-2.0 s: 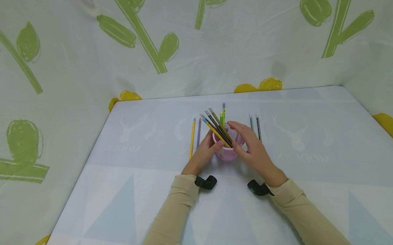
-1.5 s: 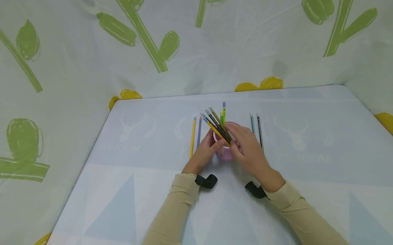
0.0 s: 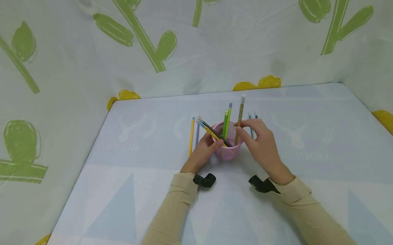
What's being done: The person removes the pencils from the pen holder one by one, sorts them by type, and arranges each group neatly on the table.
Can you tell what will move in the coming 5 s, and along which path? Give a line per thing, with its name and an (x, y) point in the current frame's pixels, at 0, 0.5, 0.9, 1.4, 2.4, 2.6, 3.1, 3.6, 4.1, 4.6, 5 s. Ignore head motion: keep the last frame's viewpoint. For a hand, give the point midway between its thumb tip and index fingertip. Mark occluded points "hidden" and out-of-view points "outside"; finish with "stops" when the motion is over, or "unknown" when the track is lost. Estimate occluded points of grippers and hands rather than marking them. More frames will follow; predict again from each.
gold pencil: (239, 121) (274, 111) (272, 119) (271, 129) (271, 135) stops
left hand: (221, 132) (221, 132) (221, 133) (221, 133) (221, 132) (221, 132) (221, 132) (221, 133) (214, 130) (188, 122) (170, 116)
right hand: (236, 127) (269, 110) (270, 114) (270, 125) (269, 122) (263, 121) (246, 124) (235, 131) (233, 132) stops

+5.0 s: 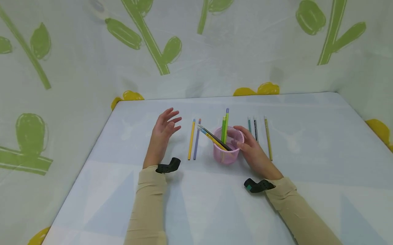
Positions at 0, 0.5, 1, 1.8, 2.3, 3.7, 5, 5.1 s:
yellow pencil with blue eraser: (214, 140) (214, 140) (214, 140) (217, 140) (219, 141) (185, 124) (188, 138) (189, 139)
left hand: (174, 115) (189, 123) (207, 132) (220, 134) (223, 135) (178, 116) (185, 131) (186, 132)

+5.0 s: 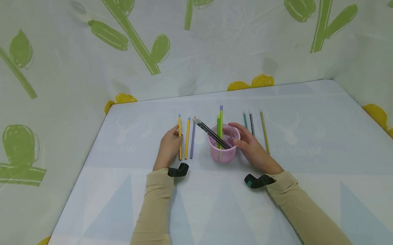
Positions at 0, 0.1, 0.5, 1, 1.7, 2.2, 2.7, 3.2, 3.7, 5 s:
left hand: (179, 130) (180, 131) (182, 133) (183, 130) (184, 125) (195, 131) (200, 133) (203, 134) (209, 137) (220, 140)

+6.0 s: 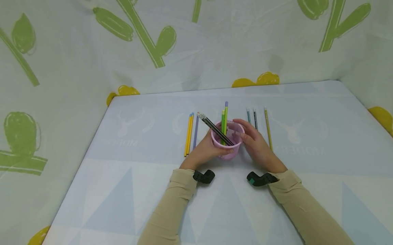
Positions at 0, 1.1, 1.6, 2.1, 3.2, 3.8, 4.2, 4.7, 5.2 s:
black striped pencil: (217, 130) (217, 130) (217, 130) (216, 136) (225, 127) (256, 118) (265, 117) (280, 117) (284, 121)
right hand: (235, 128) (230, 131) (219, 135) (218, 140) (226, 136) (254, 118) (267, 115) (284, 114) (287, 116)

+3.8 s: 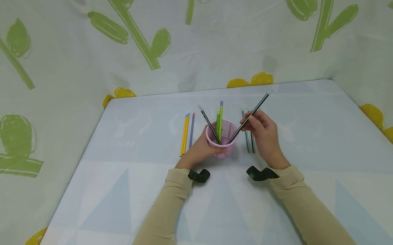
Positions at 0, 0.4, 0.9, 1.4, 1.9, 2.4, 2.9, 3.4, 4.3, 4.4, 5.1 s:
black striped pencil: (249, 117) (259, 116) (274, 116) (278, 119) (280, 120) (276, 118) (273, 121) (267, 124) (261, 128) (261, 127) (259, 129)
right hand: (247, 117) (260, 114) (276, 113) (280, 114) (280, 114) (274, 115) (272, 116) (267, 117) (257, 125) (256, 126) (254, 131)

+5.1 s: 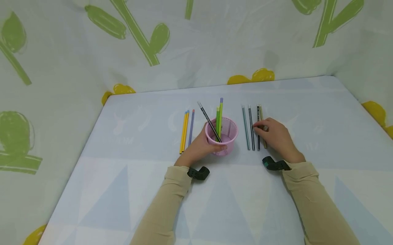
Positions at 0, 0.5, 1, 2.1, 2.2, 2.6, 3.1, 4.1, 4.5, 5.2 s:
right hand: (254, 129) (255, 128) (259, 122) (253, 120) (253, 119) (250, 118) (247, 118) (236, 120) (232, 123) (231, 125)

